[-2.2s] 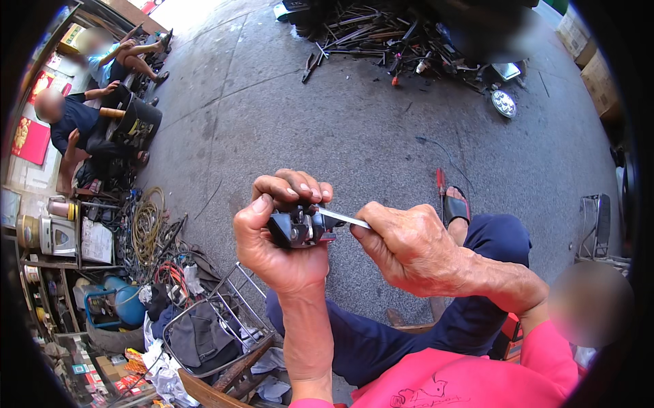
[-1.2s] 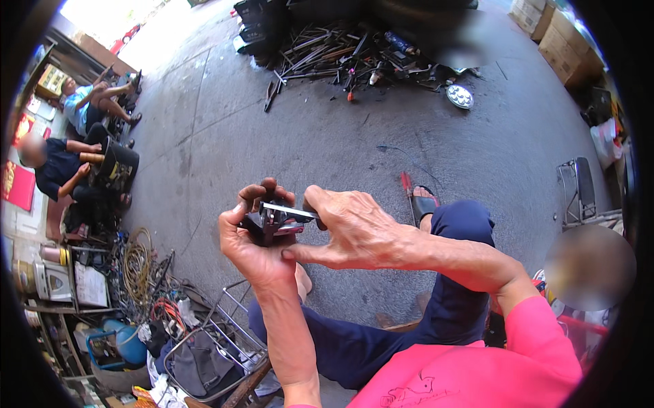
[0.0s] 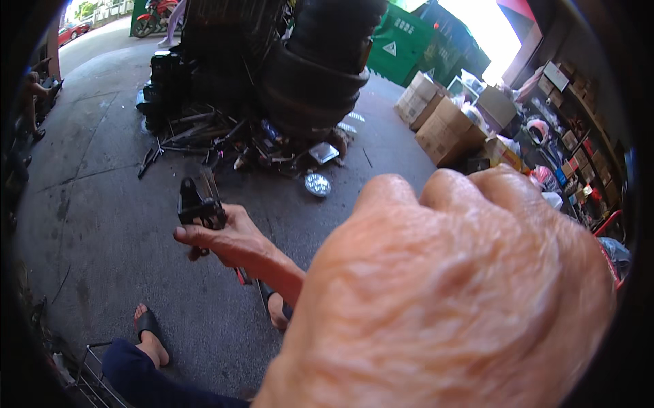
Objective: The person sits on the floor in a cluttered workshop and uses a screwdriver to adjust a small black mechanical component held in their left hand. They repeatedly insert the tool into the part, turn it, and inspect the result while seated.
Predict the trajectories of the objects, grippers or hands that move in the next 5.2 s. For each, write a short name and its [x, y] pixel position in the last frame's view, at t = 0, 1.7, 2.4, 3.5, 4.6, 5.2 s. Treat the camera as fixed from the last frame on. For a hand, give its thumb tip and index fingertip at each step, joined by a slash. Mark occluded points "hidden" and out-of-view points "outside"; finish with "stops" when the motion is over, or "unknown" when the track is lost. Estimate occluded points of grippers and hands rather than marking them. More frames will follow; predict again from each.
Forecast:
small black mechanical component: [199, 209] [179, 229] [157, 251] hidden [96, 273] [94, 280]
flat slotted metal tool: [211, 186] [186, 205] [169, 240] hidden [129, 293] [123, 296]
left hand: [441, 317]/[447, 298] [378, 342]/[383, 325] [147, 255]/[152, 242] [79, 251]/[103, 246] [63, 256]/[96, 256] [48, 264]/[92, 275]
right hand: [169, 233]/[187, 234] [158, 248]/[174, 247] [153, 270]/[161, 247] [118, 271]/[128, 271] [137, 307]/[139, 291] [128, 312]/[136, 308]

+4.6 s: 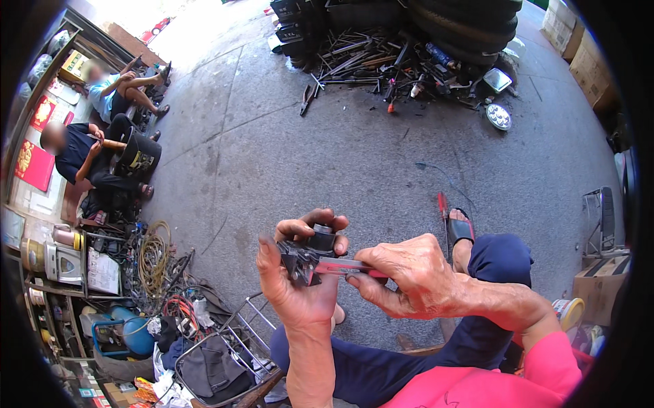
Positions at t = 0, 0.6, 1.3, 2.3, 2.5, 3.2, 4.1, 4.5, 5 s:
small black mechanical component: [308, 256] [305, 264] [317, 265] [315, 254] [307, 267] [323, 271] [329, 277] [331, 284] [324, 249]
flat slotted metal tool: [347, 267] [341, 273] [346, 278] [354, 268] [355, 258] [359, 262] [368, 269] [369, 271] [362, 246]
left hand: [254, 245]/[305, 233] [227, 259]/[301, 260] [265, 254]/[312, 269] [252, 241]/[303, 244] [246, 256]/[309, 239] [286, 241]/[338, 251] [295, 253]/[344, 266] [304, 264]/[348, 269] [272, 225]/[320, 227]
right hand: [357, 282]/[362, 265] [348, 292]/[357, 284] [353, 293]/[364, 287] [365, 274]/[376, 252] [368, 269]/[379, 248] [362, 275]/[380, 256] [365, 274]/[376, 253] [367, 277]/[376, 262] [357, 255]/[384, 244]

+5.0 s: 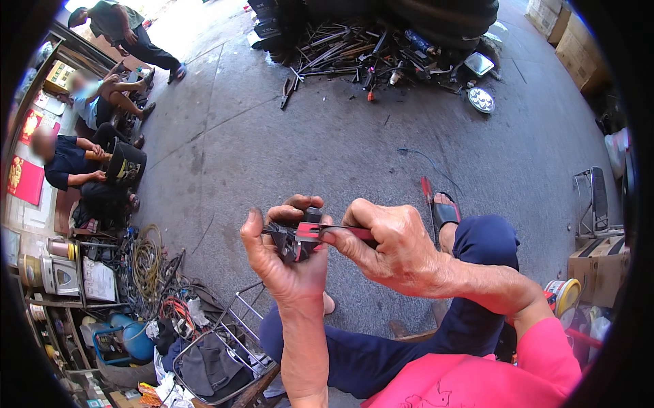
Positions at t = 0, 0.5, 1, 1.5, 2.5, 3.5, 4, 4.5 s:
small black mechanical component: [297, 238] [308, 228] [303, 225] [304, 224] [306, 239] [290, 231] [299, 237] [290, 263]
flat slotted metal tool: [334, 233] [327, 250] [336, 230] [330, 237] [337, 252] [332, 240] [325, 252] [326, 263]
left hand: [245, 217]/[292, 216] [232, 234]/[298, 210] [339, 233]/[295, 211] [337, 244]/[282, 177] [357, 252]/[293, 209] [342, 247]/[265, 207] [244, 264]/[288, 213] [234, 239]/[291, 246]
right hand: [329, 241]/[357, 230] [327, 260]/[341, 249] [337, 248]/[346, 235] [336, 255]/[348, 247] [339, 270]/[355, 261] [345, 251]/[349, 242] [333, 270]/[347, 256] [320, 276]/[328, 293]

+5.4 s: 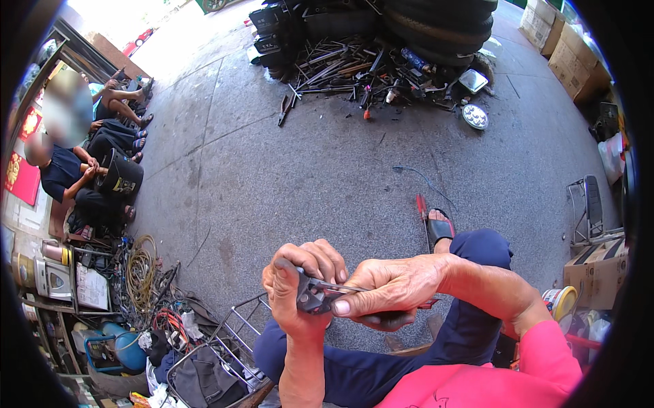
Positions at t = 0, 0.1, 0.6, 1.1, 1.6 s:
small black mechanical component: [314, 294] [310, 296] [297, 265] stops
flat slotted metal tool: [342, 289] [339, 291] [330, 249] [333, 235] [340, 232]
left hand: [275, 263]/[314, 279] [272, 261]/[312, 277] [248, 234]/[290, 246] [258, 231]/[298, 228] [272, 230]/[311, 230]
right hand: [335, 306]/[382, 321] [334, 305]/[381, 322] [326, 255]/[346, 276] [335, 253]/[338, 234] [340, 250]/[345, 219]

